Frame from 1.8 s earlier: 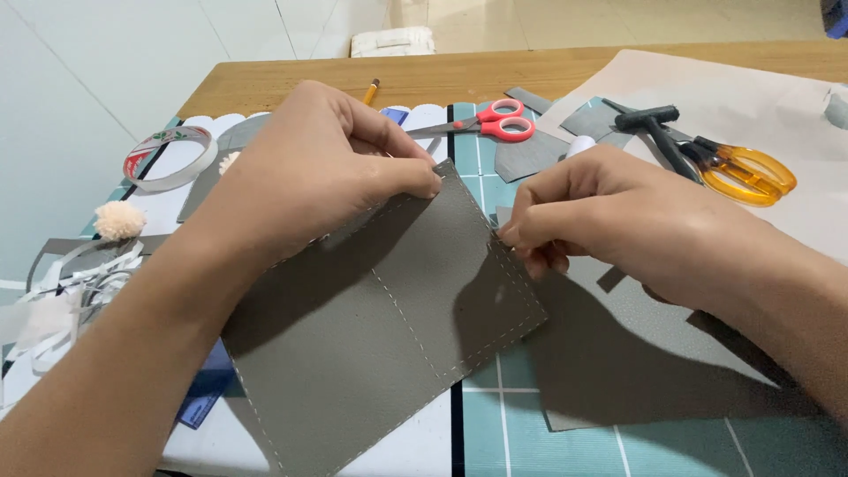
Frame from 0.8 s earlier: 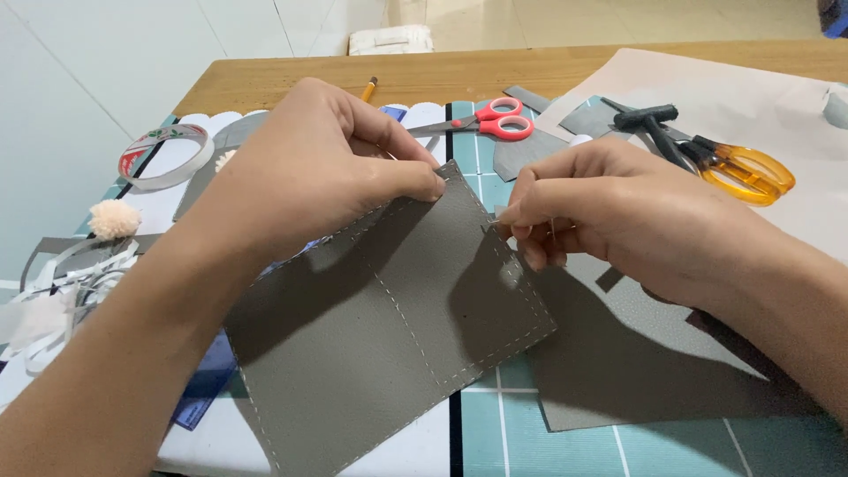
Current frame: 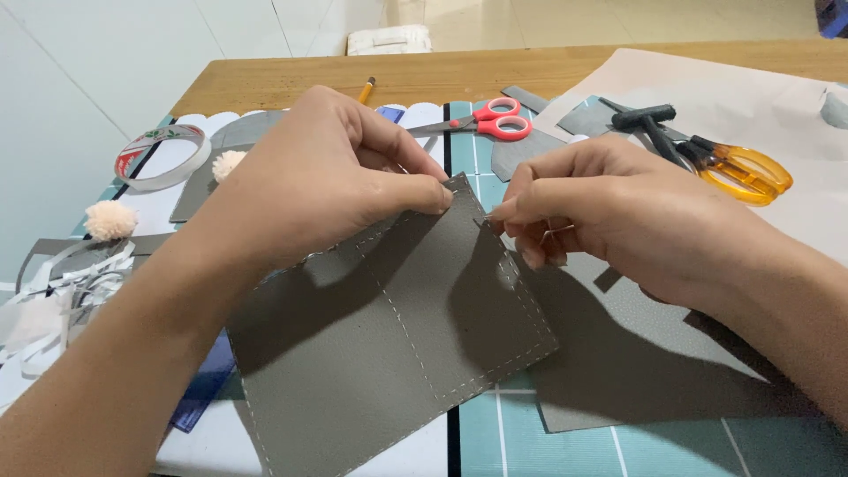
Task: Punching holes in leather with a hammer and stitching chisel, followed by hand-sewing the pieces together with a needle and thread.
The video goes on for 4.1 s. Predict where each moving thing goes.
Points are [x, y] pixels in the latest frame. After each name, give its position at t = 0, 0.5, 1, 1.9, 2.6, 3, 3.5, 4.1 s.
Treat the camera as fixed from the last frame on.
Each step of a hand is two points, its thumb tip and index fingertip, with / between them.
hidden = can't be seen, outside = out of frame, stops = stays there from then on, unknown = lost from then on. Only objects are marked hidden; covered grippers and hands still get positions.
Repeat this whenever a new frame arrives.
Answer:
stitched grey leather piece: [396, 331] [396, 331] [401, 334] [402, 336] [415, 336] [424, 321] [461, 285] [450, 262]
sewing needle with thread: [485, 217] [484, 216] [480, 198] [475, 200] [484, 196] [492, 182] [500, 164] [509, 140]
left hand: [446, 201]/[440, 213] [449, 201]/[443, 212] [454, 201]/[445, 212] [454, 204]/[448, 210] [469, 194]/[469, 203] [473, 180]/[468, 190] [491, 157]/[467, 160] [484, 189]/[499, 181]
right hand: [497, 211]/[522, 245] [501, 208]/[520, 237] [495, 198]/[509, 228] [491, 201]/[499, 236] [493, 193]/[522, 242] [510, 177]/[526, 214] [534, 144]/[550, 193] [522, 136]/[539, 183]

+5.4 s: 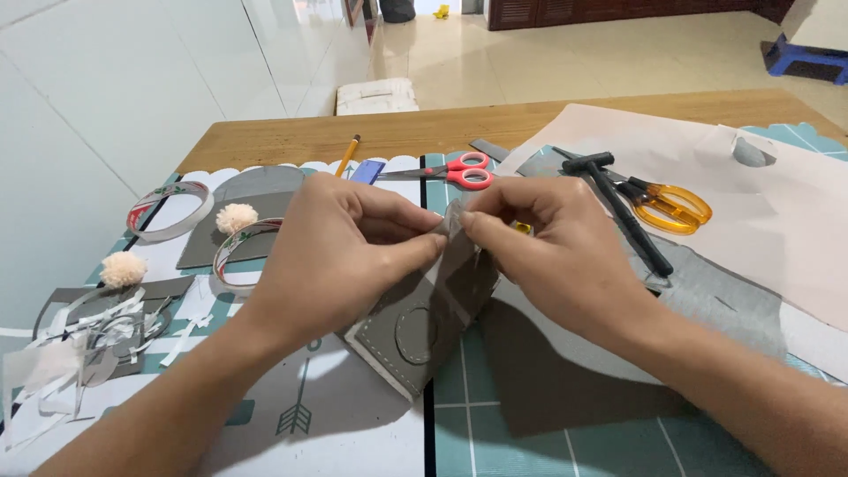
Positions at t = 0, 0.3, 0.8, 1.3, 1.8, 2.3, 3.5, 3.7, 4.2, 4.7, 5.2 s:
stitched grey leather piece: [424, 305] [418, 297] [401, 322] [396, 338] [397, 349] [388, 341] [382, 324] [386, 323] [389, 329] stops
sewing needle with thread: hidden hidden hidden hidden hidden hidden [467, 216] [447, 234] [438, 241] [456, 237] [444, 223]
left hand: [442, 238]/[447, 237] [421, 188]/[437, 209] [447, 222]/[436, 231] [442, 219]/[436, 249] [455, 245]/[454, 261] [439, 231]/[436, 256] [401, 211]/[400, 245] [416, 207]/[421, 231] [427, 214]/[436, 231] stops
right hand: [470, 219]/[474, 254] [462, 191]/[459, 231] [464, 201]/[451, 209] [456, 229]/[427, 229] [466, 226]/[439, 223] [476, 238]/[426, 243] [466, 223]/[468, 215] [454, 221]/[464, 243] [439, 246]/[455, 268] [462, 253]/[472, 264] [452, 226]/[460, 255]

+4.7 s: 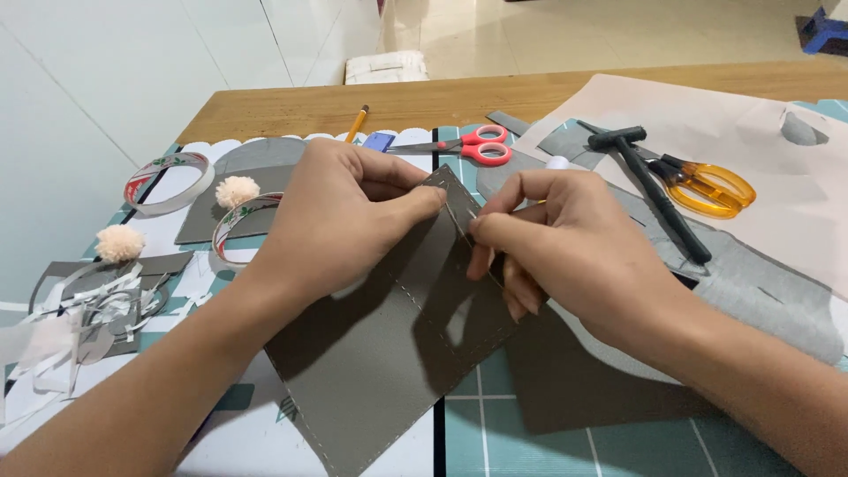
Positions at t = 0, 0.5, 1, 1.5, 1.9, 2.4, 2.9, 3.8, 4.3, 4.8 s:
stitched grey leather piece: [398, 315] [396, 316] [397, 316] [399, 316] [412, 332] [406, 299] [408, 313] [431, 335] [432, 339] [427, 342]
sewing needle with thread: [472, 216] [459, 200] [459, 198] [460, 198] [471, 206] [465, 189] [470, 190] [498, 188] [550, 140] [520, 135]
left hand: [438, 196]/[447, 211] [443, 194]/[447, 212] [445, 196]/[439, 194] [449, 194]/[443, 195] [453, 208]/[468, 209] [436, 182]/[444, 182] [446, 188]/[457, 184] [470, 214]/[489, 207] [467, 216]/[472, 225] [471, 220]/[478, 215]
right hand: [478, 234]/[489, 247] [467, 204]/[475, 236] [468, 204]/[476, 232] [467, 202]/[478, 232] [478, 207]/[494, 238] [478, 196]/[471, 221] [478, 194]/[484, 229] [504, 164]/[512, 192] [552, 161]/[554, 132] [530, 132]/[531, 147]

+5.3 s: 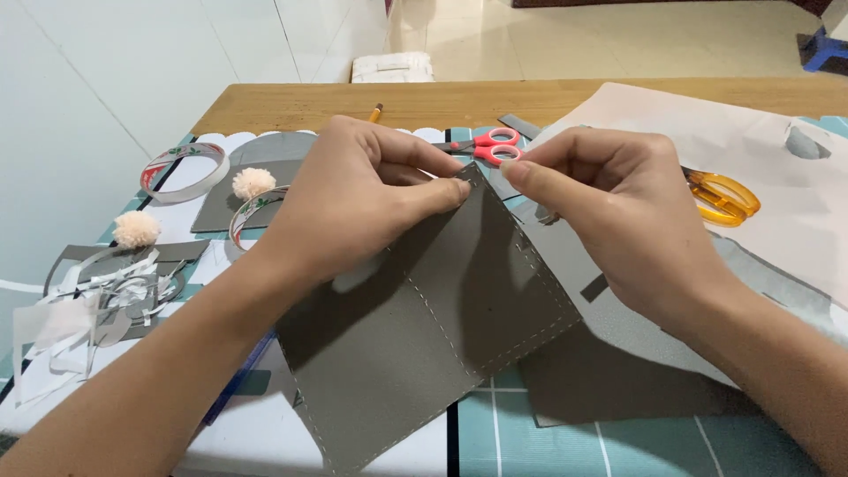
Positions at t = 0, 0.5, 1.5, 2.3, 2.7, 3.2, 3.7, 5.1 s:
stitched grey leather piece: [421, 313] [418, 311] [425, 328] [443, 311] [425, 270] [426, 267] [426, 268] [431, 292]
sewing needle with thread: [497, 160] [487, 190] hidden hidden hidden [487, 192] [483, 191] hidden
left hand: [463, 189]/[467, 185] [457, 188]/[464, 187] [471, 201]/[487, 202] [491, 195]/[479, 210] [450, 216]/[515, 200] [462, 205]/[467, 193] [465, 206]/[461, 194] [476, 189]/[474, 201]
right hand: [505, 165]/[507, 186] [498, 193]/[515, 224] [491, 202]/[499, 236] [512, 165]/[522, 190] [513, 164]/[515, 192] [493, 193]/[527, 222] [493, 190]/[527, 220] [497, 181]/[482, 177]

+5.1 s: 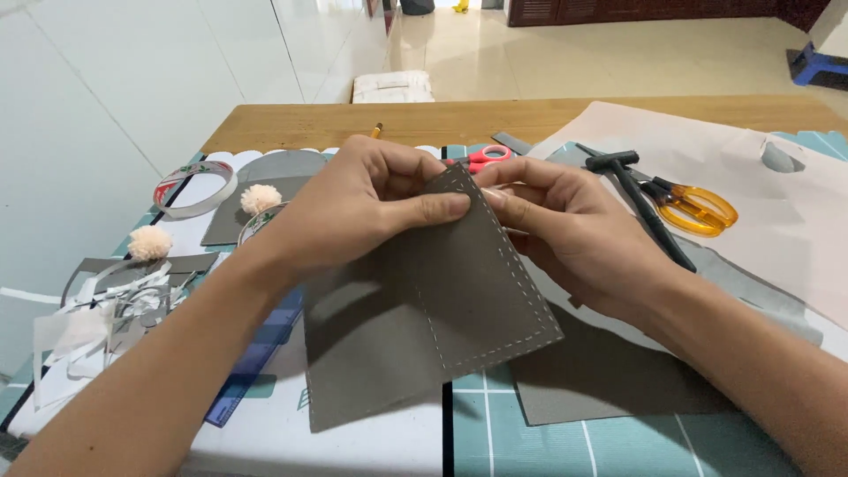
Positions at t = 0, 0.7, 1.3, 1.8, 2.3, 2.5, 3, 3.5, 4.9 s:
stitched grey leather piece: [427, 299] [418, 320] [402, 312] [390, 299] [401, 312] stops
sewing needle with thread: hidden [492, 161] [464, 189] [462, 229] [456, 232] [453, 240] [467, 209] stops
left hand: [467, 204]/[465, 215] [464, 209]/[458, 237] [434, 207]/[399, 234] [438, 193]/[423, 219] [466, 202]/[452, 232] [451, 215]/[430, 243] [444, 209]/[419, 238] [448, 210]/[444, 232] [451, 208]/[442, 230]
right hand: [487, 196]/[474, 192] [494, 180]/[475, 161] [505, 184]/[523, 200] [467, 224]/[461, 226] [459, 233]/[468, 257] [457, 243]/[466, 262] [478, 210]/[486, 236] stops

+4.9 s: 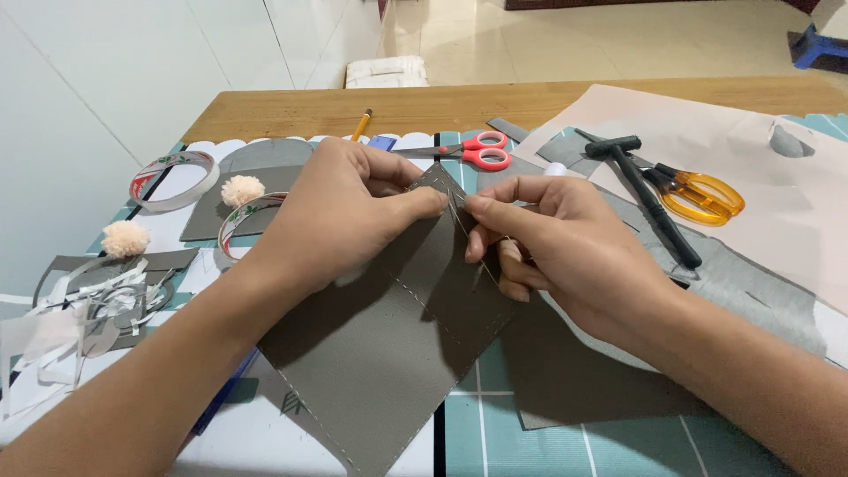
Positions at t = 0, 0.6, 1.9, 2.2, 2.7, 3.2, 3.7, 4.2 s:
stitched grey leather piece: [390, 315] [391, 317] [392, 317] [392, 317] [390, 317] [395, 319] [410, 324] [407, 295]
left hand: [443, 199]/[433, 223] [439, 202]/[441, 228] [441, 196]/[418, 211] [442, 196]/[422, 208] [444, 198]/[426, 204] [447, 202]/[447, 210] [453, 202]/[467, 205] [445, 185]/[447, 181]
right hand: [468, 197]/[477, 234] [468, 201]/[476, 233] [468, 199]/[475, 231] [469, 199]/[474, 231] [467, 202]/[474, 232] [470, 202]/[475, 231] [476, 189]/[475, 219] [482, 200]/[492, 182]

